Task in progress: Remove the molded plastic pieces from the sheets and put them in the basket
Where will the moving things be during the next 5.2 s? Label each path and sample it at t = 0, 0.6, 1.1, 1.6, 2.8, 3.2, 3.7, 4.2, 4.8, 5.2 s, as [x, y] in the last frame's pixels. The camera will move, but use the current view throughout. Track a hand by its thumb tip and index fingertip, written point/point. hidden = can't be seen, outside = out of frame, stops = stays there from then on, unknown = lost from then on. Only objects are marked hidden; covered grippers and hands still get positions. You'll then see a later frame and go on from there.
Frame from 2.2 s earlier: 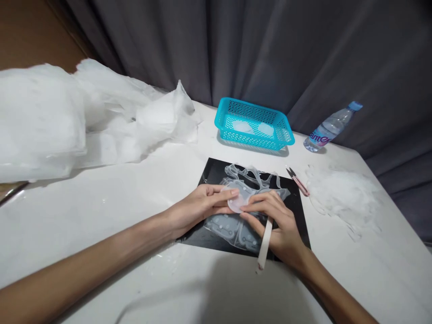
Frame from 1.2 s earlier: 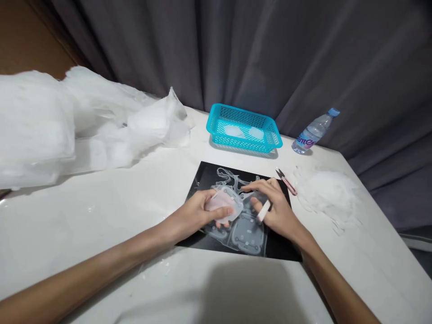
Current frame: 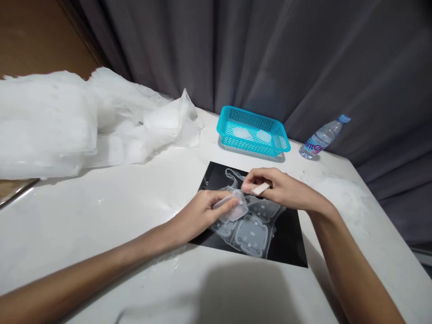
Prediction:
translucent molded plastic piece: [232, 206] [233, 201] [233, 203] [232, 202] [228, 209] [226, 205] [226, 202] [223, 201] stops
long white flat tool: [260, 189] [259, 192] [263, 193] [262, 186] [266, 206] [267, 208] [265, 211] [268, 208] [250, 210] [250, 210]
pink thread snips: [294, 186] [294, 186] [294, 186] [294, 186] [294, 186] [294, 186] [294, 186] [294, 186] [290, 184] [290, 177]
left hand: [242, 201]/[235, 217] [244, 193]/[244, 201] [244, 200]/[243, 201] [244, 202]/[242, 204] [235, 205]/[239, 213] [232, 204]/[243, 205] [231, 204]/[242, 203] [239, 199]/[237, 202] [240, 200]/[237, 206] [237, 203]/[242, 204]
right hand: [245, 193]/[245, 195] [250, 198]/[247, 200] [249, 198]/[249, 202] [250, 178]/[248, 181] [242, 206]/[240, 200] [242, 202]/[244, 201] [239, 200]/[243, 200] [240, 198]/[245, 198] [283, 183]/[286, 179] [296, 180]/[291, 182]

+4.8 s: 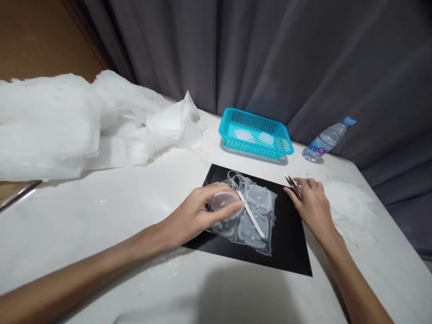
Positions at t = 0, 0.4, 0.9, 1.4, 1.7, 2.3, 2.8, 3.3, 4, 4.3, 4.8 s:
translucent molded plastic piece: [225, 203] [226, 203] [228, 208] [230, 214] [230, 216] [230, 216] [230, 216] [230, 215] [231, 215] [228, 205] [229, 203]
pink thread snips: [294, 187] [294, 180] [260, 208] [256, 212] [256, 212] [256, 212] [256, 213] [256, 213] [261, 208] [270, 195] [263, 196]
left hand: [243, 204]/[240, 210] [240, 208]/[246, 209] [237, 212]/[245, 208] [237, 219]/[245, 212] [236, 221]/[245, 212] [236, 220]/[244, 214] [237, 221]/[244, 215] [239, 220]/[244, 214] [239, 219]/[244, 214] [243, 205]/[243, 211] [240, 196]/[229, 192]
right hand: [288, 186]/[291, 182] [301, 184]/[295, 186] [267, 213]/[253, 208] [266, 218]/[251, 206] [266, 218]/[251, 208] [266, 217]/[251, 210] [266, 219]/[251, 210] [266, 218]/[251, 210] [270, 214]/[256, 209] [278, 203]/[264, 195] [269, 202]/[259, 209]

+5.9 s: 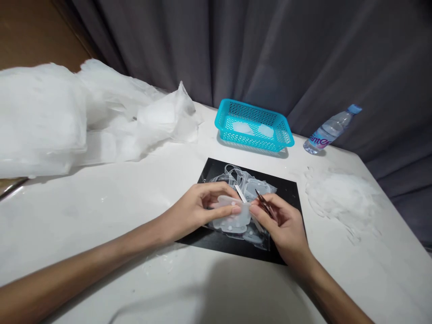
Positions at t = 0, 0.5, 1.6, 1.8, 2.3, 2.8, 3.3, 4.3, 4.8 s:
translucent molded plastic piece: [233, 214] [232, 201] [233, 199] [233, 201] [232, 204] [234, 210] [233, 208] [227, 213] [225, 209]
pink thread snips: [265, 205] [261, 205] [268, 202] [268, 202] [266, 197] [268, 212] [271, 217] [266, 217] [259, 202]
left hand: [244, 210]/[240, 208] [238, 193]/[228, 192] [245, 211]/[243, 193] [246, 212]/[241, 197] [248, 219]/[242, 203] [245, 212]/[246, 211] [242, 214]/[244, 211] [245, 219]/[243, 211] [234, 201]/[230, 204]
right hand: [251, 208]/[254, 210] [246, 211]/[253, 207] [250, 210]/[258, 206] [250, 210]/[257, 206] [252, 206]/[252, 202] [250, 214]/[255, 215] [253, 220]/[254, 217] [249, 219]/[252, 216] [252, 206]/[250, 205]

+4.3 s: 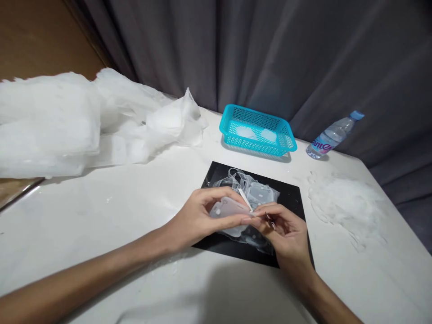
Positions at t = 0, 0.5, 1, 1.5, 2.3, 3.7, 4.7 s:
translucent molded plastic piece: [231, 215] [229, 211] [222, 204] [215, 195] [248, 132] stops
translucent molded plastic sheet: [244, 211] [244, 211] [244, 211] [244, 211] [244, 211] [236, 221] [238, 210]
long white flat tool: [246, 200] [246, 200] [246, 200] [246, 200] [286, 196] [278, 203] [311, 219]
pink thread snips: [270, 220] [264, 205] [283, 187] [298, 188] stops
left hand: [250, 221]/[248, 214] [238, 204]/[234, 207] [231, 202]/[226, 208] [230, 184]/[220, 188] [251, 211]/[251, 205] [250, 239]/[253, 183] [250, 237]/[256, 190]
right hand: [252, 222]/[256, 219] [255, 209]/[253, 208] [284, 189]/[282, 184] [270, 194]/[267, 189] [276, 198]/[278, 202] [271, 197]/[267, 198] [270, 206]/[271, 205]

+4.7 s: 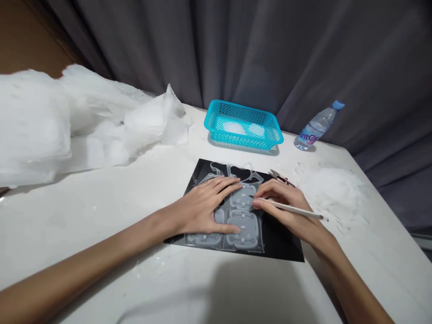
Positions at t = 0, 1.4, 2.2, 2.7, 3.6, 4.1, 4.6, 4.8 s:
translucent molded plastic piece: [243, 197] [243, 197] [244, 191] [272, 163] [232, 218] [236, 222] [232, 208] [231, 205]
long white flat tool: [290, 209] [285, 219] [270, 230] [302, 177] [252, 216] [258, 182] [252, 213] [258, 208]
left hand: [238, 233]/[243, 186] [241, 221]/[244, 196] [244, 218]/[244, 194] [242, 219]/[241, 181] [241, 206]/[236, 197] [235, 222]/[235, 228] [238, 193]/[228, 195] [234, 186]/[234, 190]
right hand: [255, 200]/[256, 200] [255, 211]/[251, 213] [247, 211]/[240, 205] [285, 162]/[278, 161] [242, 198]/[238, 204] [261, 178]/[256, 182] [253, 199]/[249, 193] [261, 194]/[252, 187]

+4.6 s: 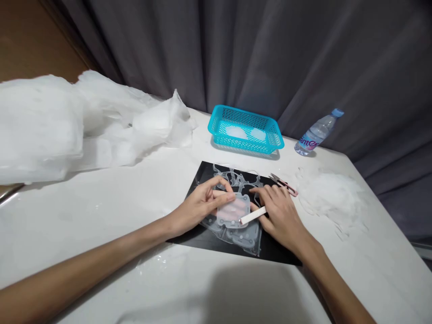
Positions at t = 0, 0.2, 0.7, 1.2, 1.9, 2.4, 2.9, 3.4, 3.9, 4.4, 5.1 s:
translucent molded plastic piece: [234, 210] [233, 207] [234, 200] [236, 196] [237, 196] [237, 197] [236, 196] [234, 185] [242, 133] stops
translucent molded plastic sheet: [231, 212] [231, 212] [235, 206] [235, 204] [235, 204] [235, 204] [235, 204] [235, 204] [235, 204] [232, 191] [236, 189]
long white flat tool: [253, 215] [259, 211] [277, 212] [272, 228] [273, 224] [273, 227] [279, 207] [268, 201] [270, 200] [320, 207] [293, 228]
left hand: [239, 195]/[230, 197] [236, 188]/[236, 192] [229, 180]/[240, 185] [231, 187]/[240, 181] [210, 164]/[237, 179] [228, 184]/[239, 182] [230, 192]/[237, 183] [240, 172]/[241, 169] [245, 168]/[243, 166] [239, 212]/[247, 183] [241, 246]/[251, 215]
right hand: [254, 202]/[251, 195] [262, 197]/[253, 191] [268, 188]/[260, 186] [250, 201]/[252, 211] [253, 198]/[252, 208] [256, 197]/[253, 209] [278, 183]/[270, 188] [270, 182]/[266, 190] [272, 181]/[265, 188] [279, 189]/[277, 197] [262, 214]/[261, 216]

